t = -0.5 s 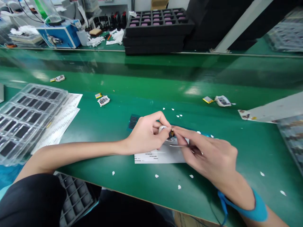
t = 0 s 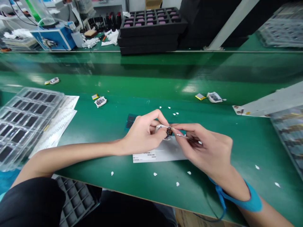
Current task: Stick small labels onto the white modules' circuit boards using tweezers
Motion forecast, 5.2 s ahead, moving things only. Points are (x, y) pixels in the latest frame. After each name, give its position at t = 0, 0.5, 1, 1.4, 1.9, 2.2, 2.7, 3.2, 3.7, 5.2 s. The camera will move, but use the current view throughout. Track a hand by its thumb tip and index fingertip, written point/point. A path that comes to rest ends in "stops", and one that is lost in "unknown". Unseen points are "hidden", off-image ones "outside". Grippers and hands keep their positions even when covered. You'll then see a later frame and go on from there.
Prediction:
metal tweezers: (188, 137) (178, 142) (187, 127) (182, 125) (182, 124) (183, 125) (181, 136) (178, 141) (184, 137) (184, 127)
left hand: (169, 133)/(164, 129) (168, 133)/(164, 130) (168, 137)/(165, 134) (167, 138)/(166, 132) (168, 134)/(167, 130) (167, 133)/(167, 130) (164, 131)/(164, 129) (163, 130)/(164, 129) (165, 127)/(163, 127) (171, 135)/(165, 128)
right hand: (174, 129)/(171, 128) (185, 132)/(167, 129) (168, 128)/(169, 134) (168, 128)/(168, 135) (169, 126)/(169, 135) (167, 128)/(166, 131) (173, 128)/(167, 129) (178, 128)/(168, 129) (179, 130)/(167, 128) (168, 128)/(174, 140)

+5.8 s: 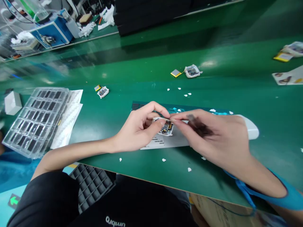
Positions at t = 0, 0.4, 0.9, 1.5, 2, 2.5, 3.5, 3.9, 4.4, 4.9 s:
metal tweezers: (193, 122) (187, 131) (190, 133) (182, 119) (215, 110) (193, 110) (197, 117) (194, 120) (192, 120) (215, 110)
white module with yellow battery: (165, 127) (163, 128) (163, 128) (164, 130) (152, 136) (152, 134) (160, 138) (161, 139) (160, 139) (156, 133)
left hand: (169, 120)/(168, 119) (168, 125)/(163, 122) (169, 124)/(161, 124) (166, 127)/(162, 126) (159, 139)/(157, 134) (151, 134)/(154, 131) (162, 147)/(172, 133) (161, 149)/(173, 131) (161, 150)/(173, 130) (154, 131)/(163, 125)
right hand: (174, 119)/(171, 122) (175, 124)/(167, 128) (177, 122)/(167, 125) (164, 121)/(167, 127) (183, 103)/(176, 128) (172, 105)/(173, 122) (174, 117)/(173, 132) (173, 119)/(171, 131) (172, 119)/(170, 131) (188, 107)/(181, 117)

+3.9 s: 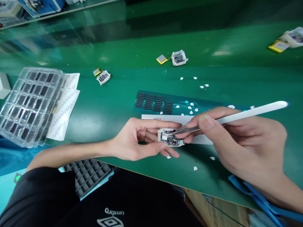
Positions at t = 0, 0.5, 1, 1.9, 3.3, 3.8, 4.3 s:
metal tweezers: (225, 120) (221, 119) (256, 109) hidden (206, 151) (199, 155) hidden
white module with yellow battery: (170, 137) (169, 137) (165, 130) (166, 115) (157, 98) (160, 98) (161, 100)
left hand: (171, 149)/(186, 129) (170, 150)/(185, 128) (163, 128)/(174, 121) (164, 112)/(169, 108) (165, 98)/(147, 102) (164, 102)/(150, 105) (164, 102)/(149, 107)
right hand: (193, 116)/(188, 130) (191, 116)/(185, 131) (214, 101)/(201, 114) unknown

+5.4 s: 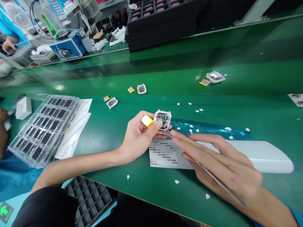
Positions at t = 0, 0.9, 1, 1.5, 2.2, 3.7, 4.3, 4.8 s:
metal tweezers: (205, 168) (198, 175) (196, 176) (230, 181) (225, 151) hidden (213, 149) (206, 156)
white module with yellow battery: (162, 120) (100, 87) (97, 86) stops
white module with yellow battery: (142, 89) (142, 89) (142, 89) (145, 92) (191, 131) (186, 131) (182, 130) (184, 135)
left hand: (171, 120)/(159, 121) (113, 85)/(114, 81) (124, 86)/(126, 83) (146, 88)/(145, 88) (202, 128)/(195, 125) (190, 128)/(189, 125) (189, 126)/(187, 124) (210, 135)/(182, 130)
right hand: (185, 147)/(176, 136) (191, 155)/(180, 151) (188, 155)/(177, 153) (202, 160)/(193, 175) (202, 133)/(199, 133) unknown

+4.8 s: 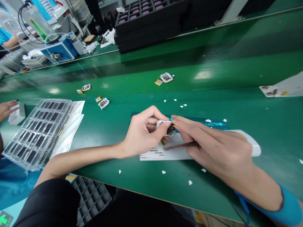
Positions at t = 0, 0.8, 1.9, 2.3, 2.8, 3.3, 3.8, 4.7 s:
metal tweezers: (184, 145) (201, 121) (182, 124) (176, 127) (181, 123) (180, 125) (180, 124) (190, 120)
white module with yellow battery: (167, 128) (170, 133) (157, 159) (156, 150) (153, 145) (155, 146) (155, 146) (161, 140)
left hand: (182, 125)/(163, 124) (182, 136)/(177, 129) (153, 160)/(158, 164) (147, 150)/(157, 157) (154, 145)/(155, 148) (154, 146)/(157, 149) (154, 146)/(157, 149) (163, 149)/(169, 133)
right hand: (190, 130)/(168, 125) (174, 127)/(176, 132) (175, 119)/(172, 136) (168, 123)/(169, 139) (169, 120)/(172, 136) (168, 126)/(170, 137) (168, 124)/(172, 138) (176, 116)/(175, 128)

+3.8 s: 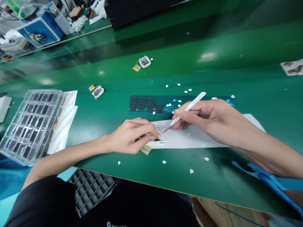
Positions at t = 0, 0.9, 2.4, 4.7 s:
metal tweezers: (184, 112) (200, 106) (232, 101) (182, 154)
white module with yellow battery: (155, 137) (163, 131) (153, 114) (143, 108)
left hand: (155, 137)/(157, 140) (165, 141)/(172, 123) (154, 114)/(158, 107) (149, 109)/(139, 112)
right hand: (171, 113)/(174, 128) (182, 103)/(179, 117) (204, 99)/(189, 109) (173, 144)/(155, 130)

